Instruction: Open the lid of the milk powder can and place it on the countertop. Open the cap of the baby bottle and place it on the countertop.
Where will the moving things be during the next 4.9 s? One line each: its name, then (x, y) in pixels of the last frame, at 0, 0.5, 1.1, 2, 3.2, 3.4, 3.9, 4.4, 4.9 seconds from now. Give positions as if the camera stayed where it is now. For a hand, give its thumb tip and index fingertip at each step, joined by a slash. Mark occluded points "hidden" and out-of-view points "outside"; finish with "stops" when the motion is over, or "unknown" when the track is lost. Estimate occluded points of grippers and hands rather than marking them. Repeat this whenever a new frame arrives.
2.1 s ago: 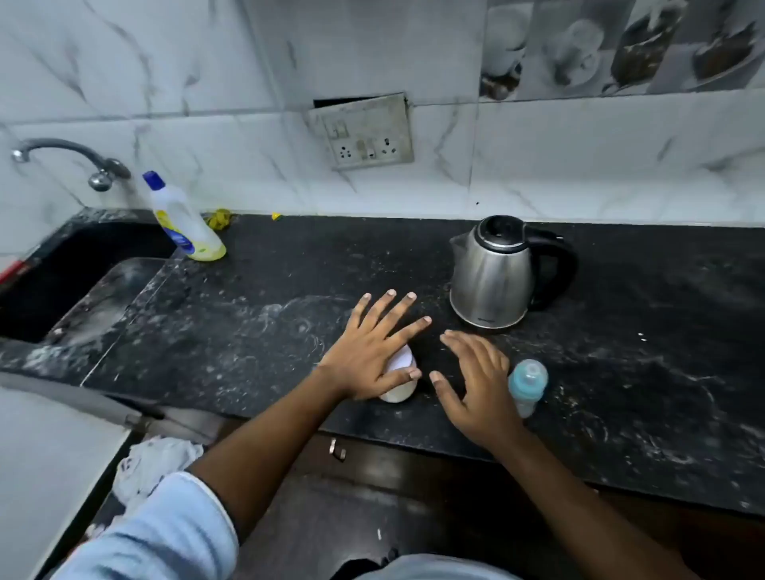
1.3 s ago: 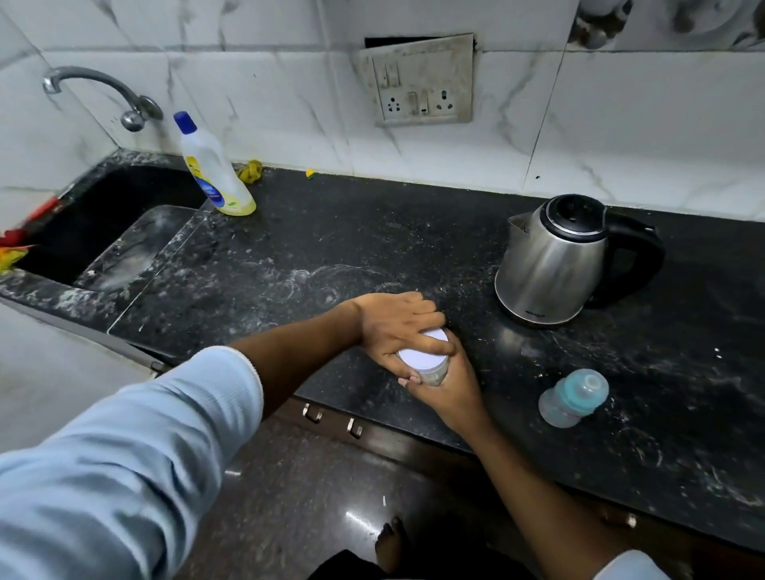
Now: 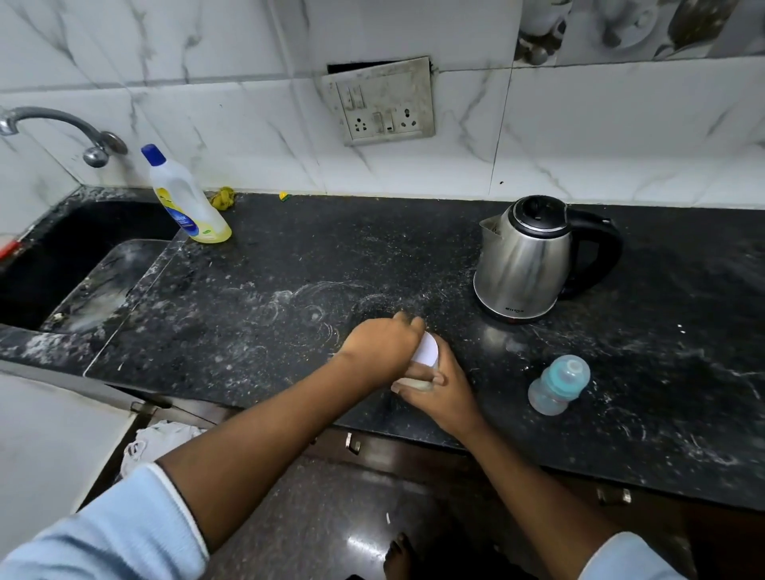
lavender jar lid: (420, 352) (418, 355) (423, 345) (347, 352) (353, 367) stops
clear bottle cap: (571, 371) (571, 371) (571, 371) (571, 371) (571, 371) (569, 368) (575, 379) (675, 340) (627, 368)
left hand: (434, 378)/(404, 333) (402, 371)/(447, 356) (453, 355)/(421, 316) (366, 372)/(340, 342) (576, 427)/(531, 356) (592, 408)/(549, 374) (578, 409)/(553, 377) stops
right hand: (393, 387)/(416, 336) (391, 386)/(418, 334) (395, 387)/(414, 336) (391, 391)/(422, 337) (596, 341)/(597, 335) (562, 362)/(586, 355) (582, 399)/(553, 368) (640, 339)/(653, 320) (606, 383)/(622, 367)

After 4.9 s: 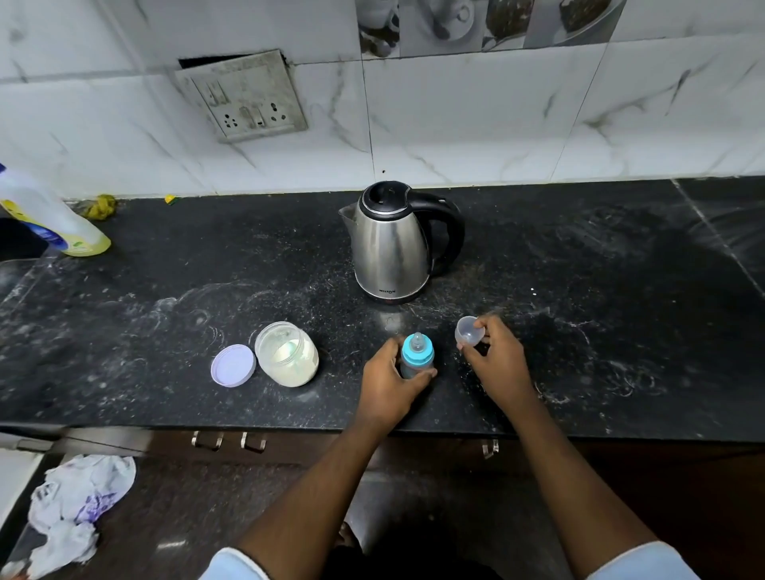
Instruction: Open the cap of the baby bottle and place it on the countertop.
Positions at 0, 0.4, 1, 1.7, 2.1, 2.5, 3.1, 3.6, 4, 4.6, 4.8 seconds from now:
clear baby bottle: (415, 367) (413, 366) (418, 368) (407, 363) (412, 341) (424, 341) (408, 358) (407, 367) stops
teal nipple ring: (417, 349) (417, 348) (420, 328) (392, 305) (393, 305) (418, 307) (402, 339) (410, 348) stops
left hand: (435, 373)/(416, 345) (428, 368)/(418, 350) (430, 371)/(428, 343) (422, 314)/(434, 312) (433, 312)/(422, 314) (433, 331)/(417, 282) (407, 345)/(399, 284) (415, 380)/(397, 319) (409, 374)/(406, 346) stops
right hand: (462, 348)/(473, 331) (402, 368)/(417, 331) (405, 346)/(410, 332) (406, 356)/(372, 361) (388, 365)/(382, 336) (401, 345)/(400, 320) (389, 365)/(396, 334) (401, 381)/(415, 332) (389, 360)/(401, 330) (395, 363)/(408, 305) (394, 369)/(403, 306)

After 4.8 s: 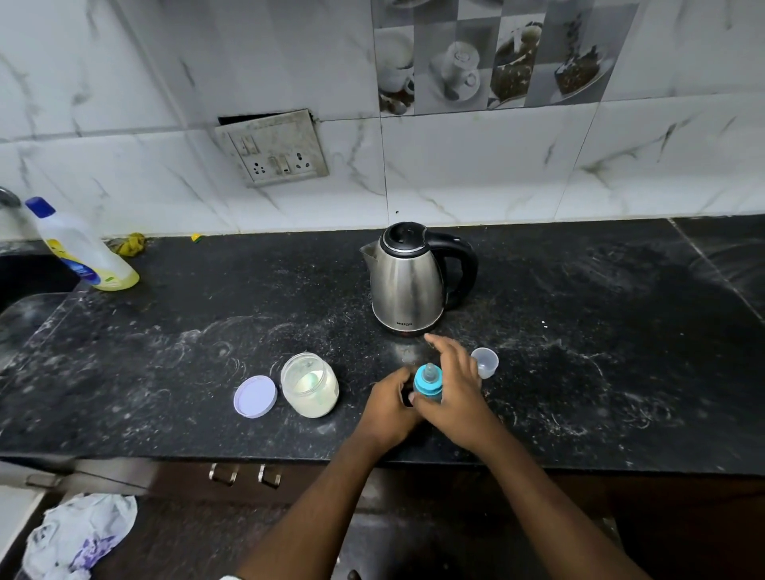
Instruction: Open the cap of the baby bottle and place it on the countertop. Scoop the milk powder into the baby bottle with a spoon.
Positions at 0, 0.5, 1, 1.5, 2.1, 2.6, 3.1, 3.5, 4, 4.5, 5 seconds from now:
clear baby bottle: (424, 397) (424, 398) (429, 393) (429, 391) (407, 382) stops
teal nipple ring: (429, 379) (430, 379) (503, 369) (495, 406) stops
pale green measuring spoon: (310, 380) (310, 380) (310, 380) (310, 380) (310, 380) (307, 380) (314, 376) (306, 374) (307, 387) (312, 370) (315, 361)
left hand: (431, 404)/(428, 380) (433, 406)/(429, 380) (437, 411)/(430, 379) (436, 411)/(428, 379) (343, 385)/(301, 340) (330, 409)/(302, 368) (334, 401)/(296, 362) (327, 405)/(293, 358) stops
right hand: (416, 399)/(424, 338) (424, 400)/(422, 339) (487, 379)/(502, 353) (479, 413)/(491, 383) (358, 336)/(354, 323) (312, 372)/(318, 369) (322, 381)/(328, 372) (324, 378)/(321, 375) (312, 379)/(315, 382) (310, 366)/(309, 371) (330, 343)/(323, 349)

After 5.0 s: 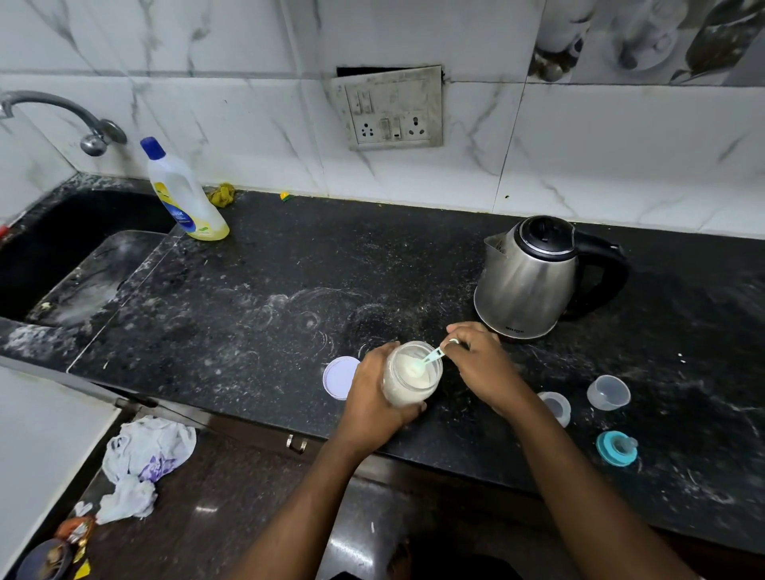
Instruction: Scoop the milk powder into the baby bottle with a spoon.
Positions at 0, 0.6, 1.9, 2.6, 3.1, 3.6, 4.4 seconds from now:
clear baby bottle: (555, 410) (555, 410) (561, 414) (568, 374) (567, 367) (563, 364) (560, 363)
pale green measuring spoon: (426, 360) (429, 354) (602, 365) (605, 343) (600, 342) stops
left hand: (424, 409)/(399, 347) (425, 410)/(399, 355) (572, 435)/(563, 399) (585, 397)/(571, 353) (585, 390)/(568, 346) (579, 385)/(567, 343) (579, 387)/(562, 342)
right hand: (442, 343)/(437, 350) (450, 341)/(444, 344) (643, 382)/(632, 372) (650, 361)/(641, 351) (646, 358)/(635, 347) (644, 355)/(635, 344) (637, 354)/(632, 342)

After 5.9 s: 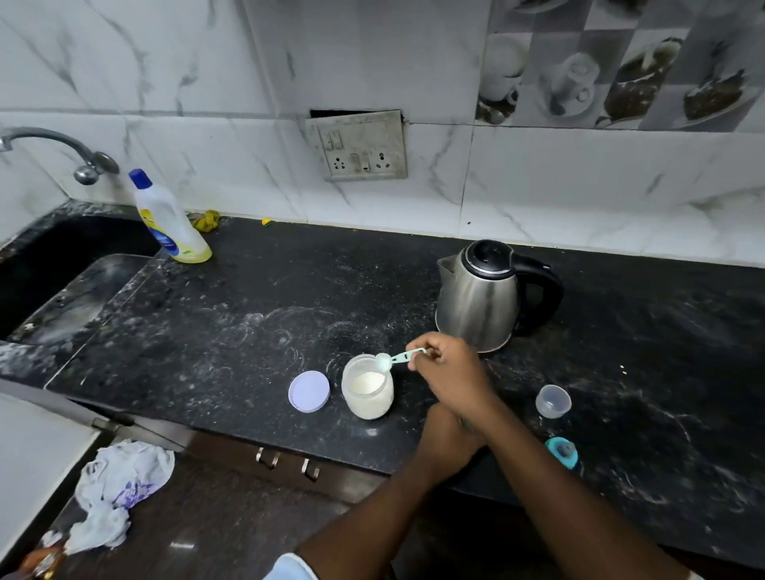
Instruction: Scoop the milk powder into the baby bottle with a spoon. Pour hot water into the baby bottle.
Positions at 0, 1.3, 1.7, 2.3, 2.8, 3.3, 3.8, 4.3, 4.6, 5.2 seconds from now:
clear baby bottle: hidden (471, 385) (469, 363) (488, 344) (485, 356) (479, 361) (483, 362) stops
pale green measuring spoon: (394, 359) (370, 383) stops
steel electric kettle: (482, 297) (484, 299) (524, 279) (604, 314) (603, 325) (610, 331) (612, 332) (610, 331) (609, 331) (604, 333)
left hand: (487, 417)/(484, 417) (486, 405)/(475, 363) (481, 386)/(473, 348) (496, 370)/(496, 327) (495, 381)/(497, 337) (494, 387)/(489, 342) (498, 389)/(496, 344) stops
right hand: (415, 360)/(407, 356) (556, 250)/(542, 281) (604, 220)/(594, 245) (672, 204)/(703, 245) (641, 218)/(698, 238) (637, 221)/(696, 241) (641, 220)/(698, 241) (636, 222)/(694, 243) (635, 223)/(690, 243) (627, 229)/(679, 247)

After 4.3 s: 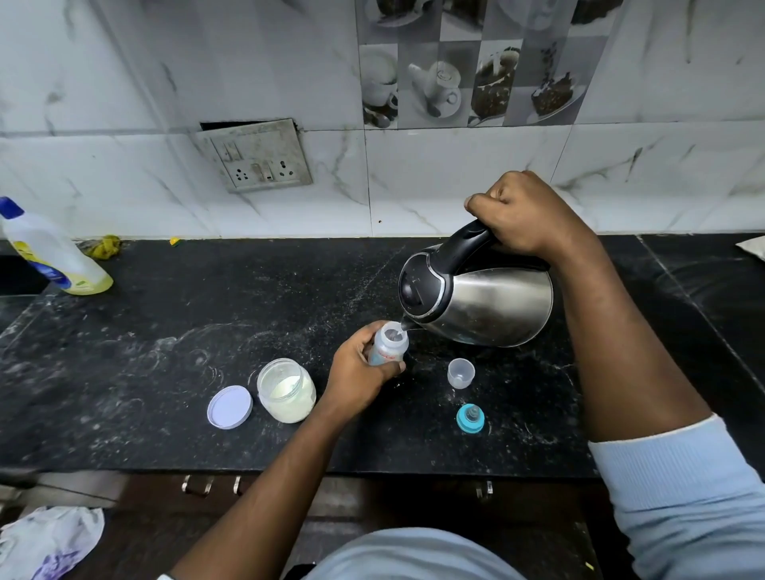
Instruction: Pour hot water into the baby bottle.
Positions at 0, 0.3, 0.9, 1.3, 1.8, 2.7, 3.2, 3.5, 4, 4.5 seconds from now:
clear baby bottle: (387, 346) (388, 347) (389, 347) (389, 348) (388, 348) (386, 346) (385, 345) (382, 341) (385, 353) (387, 373)
steel electric kettle: (477, 299) (477, 300) (473, 302) (471, 304) (467, 305) (463, 302) (462, 301) (463, 301) (442, 270) (404, 283)
left hand: (403, 367)/(394, 328) (403, 369)/(394, 329) (405, 369)/(395, 329) (405, 370)/(394, 330) (403, 373)/(395, 332) (401, 370)/(393, 329) (399, 370)/(391, 329) (399, 362)/(389, 324) (400, 373)/(388, 335) (402, 394)/(389, 358)
right hand: (476, 203)/(514, 215) (475, 203)/(513, 216) (471, 209)/(507, 220) (468, 213)/(503, 221) (465, 214)/(498, 224) (458, 210)/(492, 218) (459, 209)/(493, 218) (473, 208)/(507, 222) (515, 209)/(512, 224) (465, 246)/(459, 252)

